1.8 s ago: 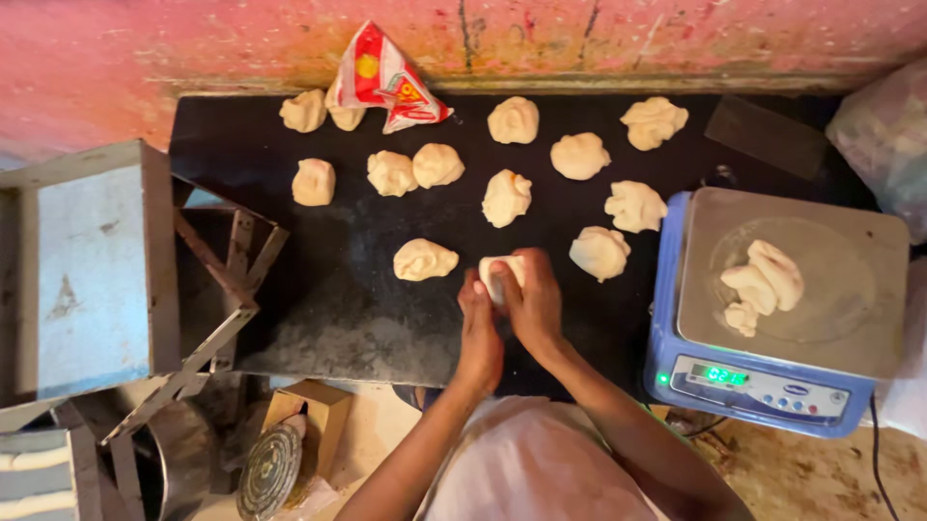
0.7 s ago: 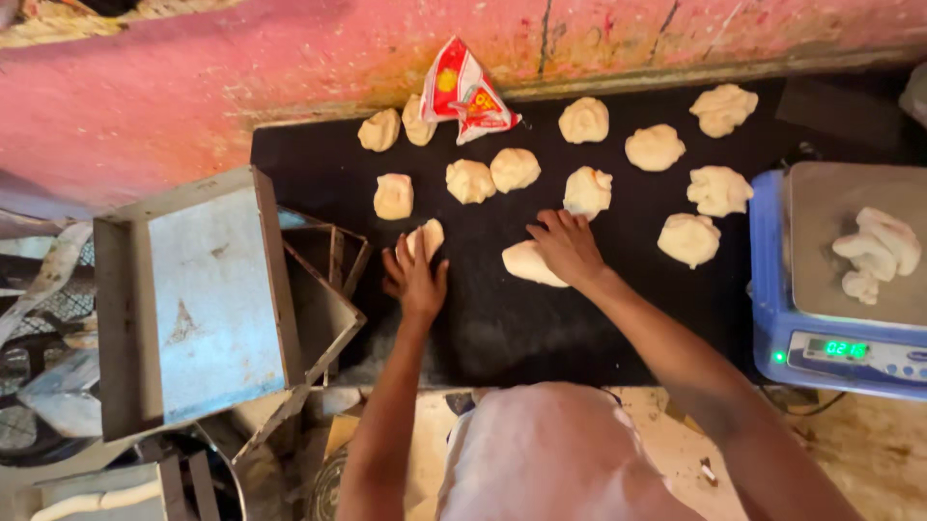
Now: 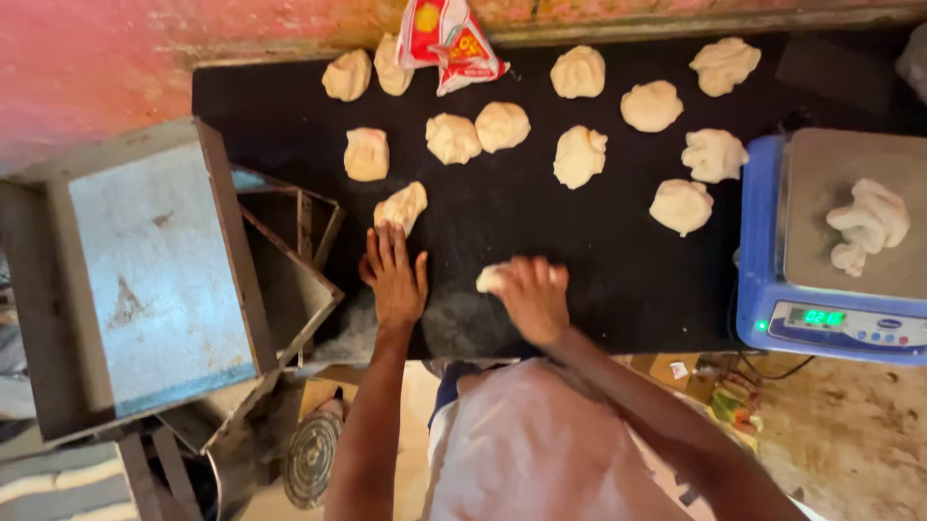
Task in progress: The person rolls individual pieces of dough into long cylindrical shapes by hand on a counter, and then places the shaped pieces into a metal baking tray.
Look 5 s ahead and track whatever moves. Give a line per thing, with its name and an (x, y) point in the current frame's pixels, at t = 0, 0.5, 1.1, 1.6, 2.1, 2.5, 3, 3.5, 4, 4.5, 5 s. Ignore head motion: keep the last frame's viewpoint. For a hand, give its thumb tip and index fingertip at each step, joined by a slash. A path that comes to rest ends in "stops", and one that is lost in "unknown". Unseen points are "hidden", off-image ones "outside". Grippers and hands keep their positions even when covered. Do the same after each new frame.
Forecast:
pale dough piece: (514, 278) (497, 270) (497, 220) (502, 246) (514, 239) (515, 250) (495, 279) (493, 266) (479, 260) (499, 276) (485, 246)
left hand: (423, 247)/(395, 218) (421, 249)/(394, 220) (419, 250)/(392, 219) (420, 248)/(393, 219) (511, 208)/(503, 176) (511, 208)/(497, 175) (515, 289)/(508, 248) (513, 277)/(505, 237) (498, 287)/(483, 259) (495, 230)/(470, 202) (498, 226)/(472, 196)
right hand: (498, 277)/(501, 248) (488, 272)/(482, 262) (485, 225)/(506, 211) (531, 166)/(544, 119) (518, 191)/(517, 172) (511, 190)/(513, 166) (500, 296)/(515, 246) (506, 245)/(516, 198) (483, 189)/(494, 150) (491, 211)/(503, 174) (498, 221)/(505, 184)

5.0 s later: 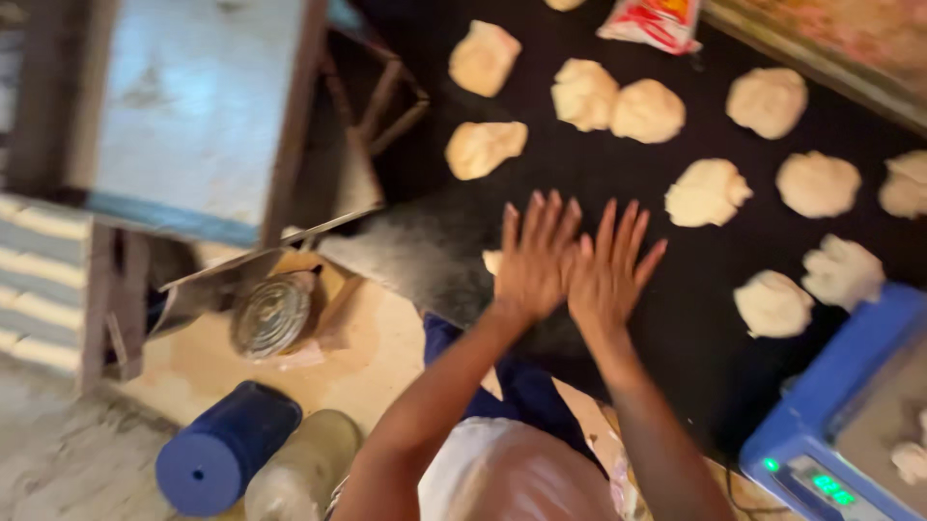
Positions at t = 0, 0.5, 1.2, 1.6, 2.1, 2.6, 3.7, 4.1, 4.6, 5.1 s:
pale dough piece: (558, 275) (549, 327) (568, 314) (585, 309) (589, 286) (590, 286) (562, 284) (570, 287) (598, 257) (583, 264)
left hand: (578, 253)/(569, 206) (545, 332)/(548, 286) (514, 255)/(515, 212) (544, 296)/(548, 269) (562, 254)/(568, 233) (600, 242)/(621, 194) (480, 247)/(478, 211) (547, 249)/(568, 208) (616, 230)/(622, 182) (561, 205)/(577, 165)
right hand: (581, 248)/(613, 213) (552, 321)/(567, 281) (621, 277)/(651, 242) (576, 310)/(591, 296) (595, 268)/(596, 264) (595, 242)/(634, 202) (583, 205)/(657, 160) (615, 202)/(643, 166) (620, 219)/(642, 177) (579, 204)/(607, 172)

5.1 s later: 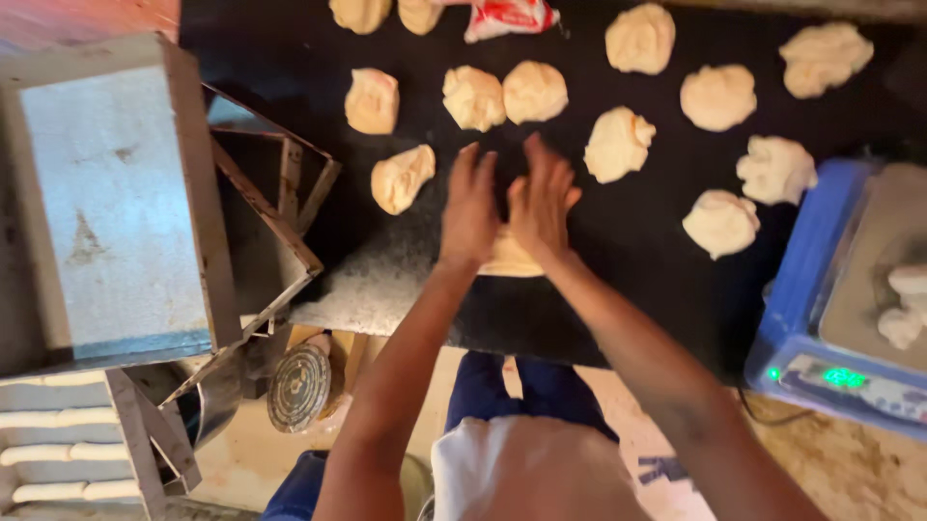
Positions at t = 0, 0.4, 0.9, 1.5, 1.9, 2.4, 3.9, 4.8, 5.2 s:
pale dough piece: (510, 252) (512, 260) (516, 280) (507, 288) (518, 244) (516, 248) (518, 202) (519, 254) (524, 240)
left hand: (484, 199)/(483, 159) (535, 214)/(523, 168) (513, 328)/(512, 291) (503, 322)/(506, 276) (532, 289)/(524, 209) (491, 286)/(493, 253) (544, 168)/(546, 115) (523, 279)/(525, 237) (539, 238)/(552, 209)
right hand: (498, 193)/(514, 155) (528, 191)/(535, 155) (491, 357)/(526, 299) (485, 349)/(526, 284) (495, 279)/(538, 222) (569, 212)/(589, 156) (505, 187)/(566, 126) (500, 335)/(545, 256) (492, 267)/(512, 180)

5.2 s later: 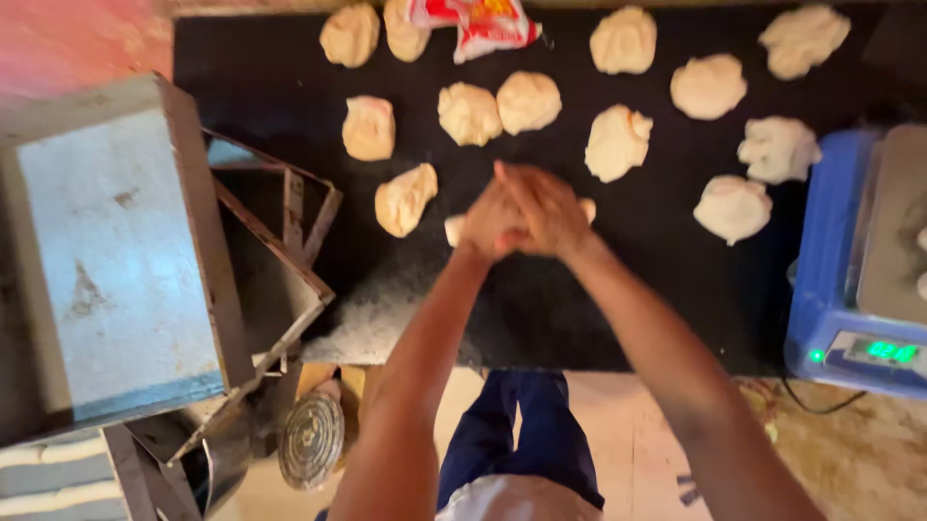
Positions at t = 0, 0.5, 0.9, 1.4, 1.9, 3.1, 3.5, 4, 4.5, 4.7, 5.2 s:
pale dough piece: (520, 221) (504, 227) (502, 215) (515, 275) (512, 235) (510, 241) (496, 231) (506, 255) (501, 240) stops
left hand: (533, 222)/(541, 192) (434, 243)/(394, 225) (461, 237)/(424, 221) (487, 291)/(457, 262) (518, 208)/(509, 168) (545, 331)/(502, 232) (536, 257)/(489, 197) (559, 339)/(511, 260) (547, 327)/(495, 242) (538, 322)/(494, 248) (532, 345)/(491, 248)
right hand: (495, 247)/(502, 163) (477, 233)/(476, 180) (473, 197)/(478, 173) (549, 270)/(560, 231) (482, 248)/(484, 184) (503, 298)/(522, 221) (487, 246)/(504, 181) (501, 318)/(519, 250) (502, 302)/(513, 226) (496, 304)/(507, 238) (504, 303)/(503, 247)

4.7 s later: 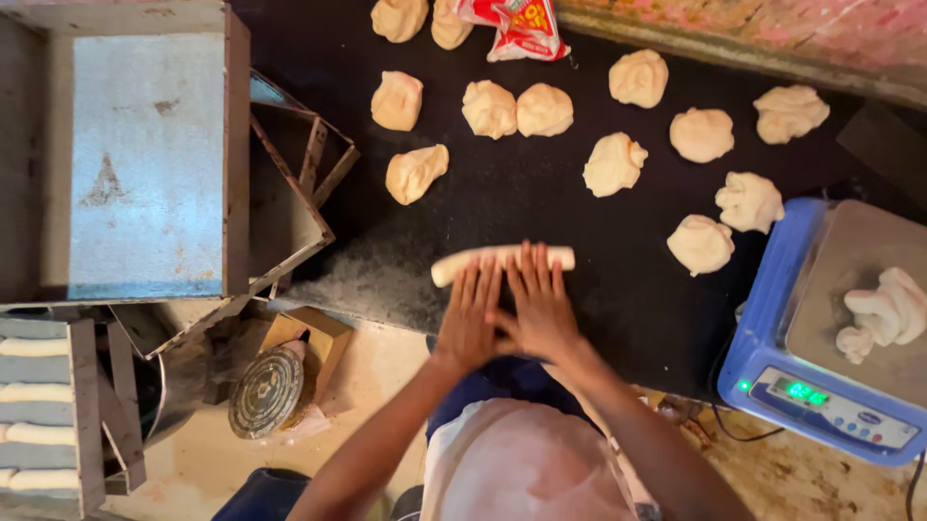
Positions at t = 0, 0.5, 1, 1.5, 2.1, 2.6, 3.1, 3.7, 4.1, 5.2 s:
pale dough piece: (503, 260) (502, 257) (502, 208) (498, 236) (500, 232) (502, 250) (510, 284) (509, 231) (508, 294) (487, 267)
left hand: (521, 341)/(496, 262) (512, 360)/(494, 261) (528, 265)/(486, 168) (517, 300)/(476, 213) (524, 313)/(484, 229) (490, 320)/(476, 269) (474, 296)/(457, 278) (499, 172)/(463, 136) (515, 356)/(484, 297) (479, 326)/(473, 266)
right hand: (486, 315)/(510, 255) (494, 315)/(505, 262) (495, 212)/(503, 161) (486, 242)/(482, 206) (492, 258)/(490, 219) (513, 312)/(521, 265) (556, 307)/(548, 276) (499, 202)/(492, 165) (497, 332)/(494, 295) (514, 297)/(516, 253)

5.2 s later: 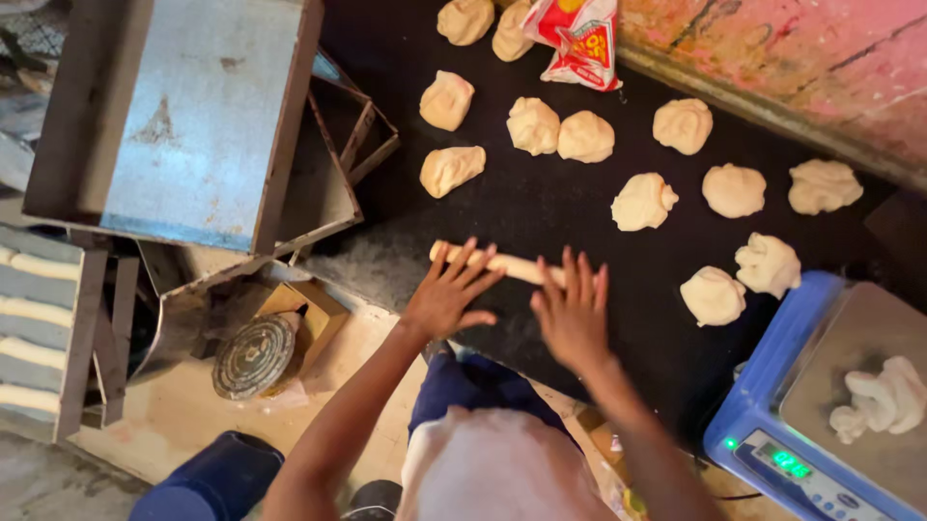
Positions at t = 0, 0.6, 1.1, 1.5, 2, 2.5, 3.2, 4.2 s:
pale dough piece: (510, 266) (536, 278) (481, 266) (198, 219) (185, 216) (211, 212) stops
pale dough piece: (452, 169) (452, 169) (452, 169) (452, 169) (470, 170) (541, 205) (517, 237) (543, 250)
left hand: (495, 319)/(500, 262) (475, 274)/(457, 245) (420, 275)/(399, 247) (108, 224)/(85, 189) (134, 244)/(117, 214) (404, 318)/(414, 302) (526, 255)/(547, 255) (497, 235)/(486, 195)
right hand: (532, 299)/(543, 257) (605, 300)/(612, 276) (530, 285)/(518, 266) (226, 233)/(212, 225) (352, 153)/(365, 138) (516, 218)/(533, 209) (556, 265)/(577, 249) (571, 207)/(594, 213)

